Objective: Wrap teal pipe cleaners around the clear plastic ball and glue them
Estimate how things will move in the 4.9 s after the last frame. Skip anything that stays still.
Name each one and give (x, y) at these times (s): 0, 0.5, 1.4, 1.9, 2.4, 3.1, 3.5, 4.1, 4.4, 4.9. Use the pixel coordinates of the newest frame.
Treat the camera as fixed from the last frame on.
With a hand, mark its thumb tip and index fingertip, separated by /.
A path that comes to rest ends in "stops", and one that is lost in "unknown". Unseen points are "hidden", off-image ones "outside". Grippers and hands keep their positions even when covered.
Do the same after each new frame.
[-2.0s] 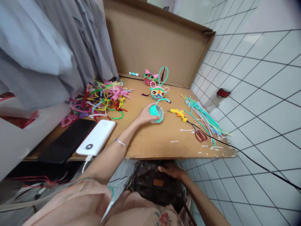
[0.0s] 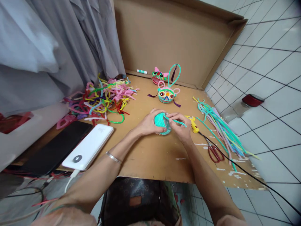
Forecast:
clear plastic ball wrapped with teal pipe cleaner: (162, 123) (163, 123) (163, 123) (163, 124) (162, 120) (161, 121) (164, 124) (162, 121) (156, 117) (160, 113)
yellow hot glue gun: (192, 122) (192, 122) (192, 122) (192, 122) (192, 122) (192, 122) (192, 122) (192, 122) (188, 118) (189, 112)
left hand: (165, 130)/(167, 115) (165, 130)/(165, 112) (165, 129)/(165, 115) (167, 135)/(166, 115) (166, 127)/(161, 112) (165, 129)/(163, 113) (165, 132)/(167, 116) (164, 127)/(162, 112) (160, 118)/(152, 107) (165, 115)/(157, 105)
right hand: (168, 119)/(170, 122) (168, 120)/(170, 124) (168, 121)/(169, 124) (167, 119)/(168, 122) (170, 118)/(170, 114) (168, 120)/(169, 114) (170, 119)/(169, 122) (172, 119)/(168, 109) (183, 114)/(190, 114) (189, 116)/(194, 116)

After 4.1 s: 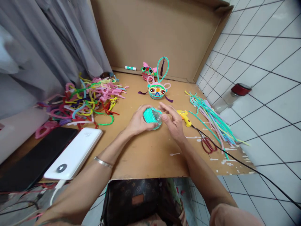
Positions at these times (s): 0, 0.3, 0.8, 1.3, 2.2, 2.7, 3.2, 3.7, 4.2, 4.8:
clear plastic ball wrapped with teal pipe cleaner: (152, 117) (147, 114) (151, 110) (153, 115) (155, 117) stops
yellow hot glue gun: (184, 116) (180, 112) (181, 106) (177, 99) (174, 100) stops
left hand: (156, 124)/(152, 108) (151, 114)/(142, 104) (155, 112)/(148, 101) (155, 118)/(152, 105) (156, 123)/(155, 108) stops
right hand: (161, 115)/(157, 105) (175, 109)/(182, 108) (181, 110)/(186, 110) (176, 104)/(182, 100) (174, 106)/(179, 100) stops

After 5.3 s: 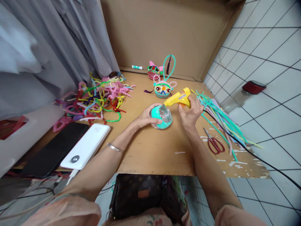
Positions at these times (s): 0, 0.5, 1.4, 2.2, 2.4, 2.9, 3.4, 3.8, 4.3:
yellow hot glue gun: (179, 98) (180, 98) (180, 98) (180, 98) (179, 98) (179, 98) (183, 100) (183, 108) (186, 113)
left hand: (161, 123)/(161, 107) (162, 123)/(162, 107) (162, 124)/(162, 107) (163, 124)/(162, 107) (162, 124)/(162, 108) (162, 123)/(162, 107) (162, 121)/(161, 107) (163, 117)/(158, 105) (163, 117)/(159, 104)
right hand: (181, 105)/(185, 98) (182, 105)/(185, 98) (182, 105)/(185, 99) (182, 106)/(185, 99) (181, 106)/(183, 100) (181, 106)/(184, 99) (182, 105)/(186, 101) (183, 111)/(189, 110) (175, 106)/(172, 103)

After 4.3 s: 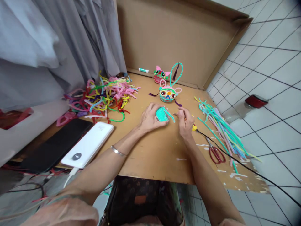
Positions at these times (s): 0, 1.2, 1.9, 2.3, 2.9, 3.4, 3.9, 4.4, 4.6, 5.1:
right hand: (180, 112)/(177, 109) (170, 118)/(165, 117) (170, 118)/(165, 117) (170, 117)/(164, 116) (170, 117)/(164, 115) (167, 117)/(163, 114) stops

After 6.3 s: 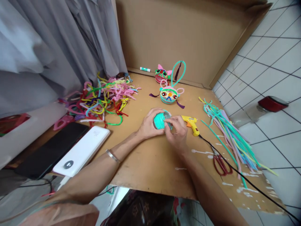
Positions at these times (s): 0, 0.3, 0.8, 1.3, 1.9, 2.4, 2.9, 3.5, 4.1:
clear plastic ball wrapped with teal pipe cleaner: (162, 120) (163, 121) (164, 121) (163, 123) (165, 126) (165, 126) (164, 124) stops
left hand: (165, 128)/(164, 113) (167, 130)/(165, 114) (168, 132)/(163, 113) (167, 135)/(166, 119) (168, 138)/(169, 120) (167, 138)/(168, 120) (168, 136)/(167, 118) (168, 133)/(167, 117) (167, 132)/(166, 116)
right hand: (167, 124)/(163, 123) (166, 127)/(164, 124) (167, 127)/(165, 125) (166, 129)/(165, 127) (171, 123)/(166, 119) (171, 122)/(167, 118) (164, 126)/(170, 118) (168, 126)/(165, 126) (166, 128)/(162, 127)

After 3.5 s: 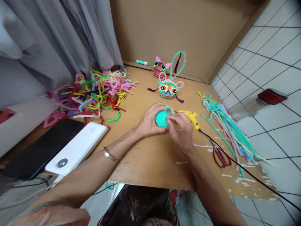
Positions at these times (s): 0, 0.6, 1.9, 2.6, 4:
clear plastic ball wrapped with teal pipe cleaner: (164, 118) (163, 117) (164, 117) (163, 115) (159, 112)
left hand: (168, 128)/(167, 111) (168, 127)/(166, 111) (167, 127)/(168, 110) (168, 126)/(167, 108) (163, 116)/(156, 102)
right hand: (169, 121)/(165, 121) (167, 122)/(163, 122) (164, 124)/(164, 119) (165, 124)/(162, 118) (193, 109)/(196, 113)

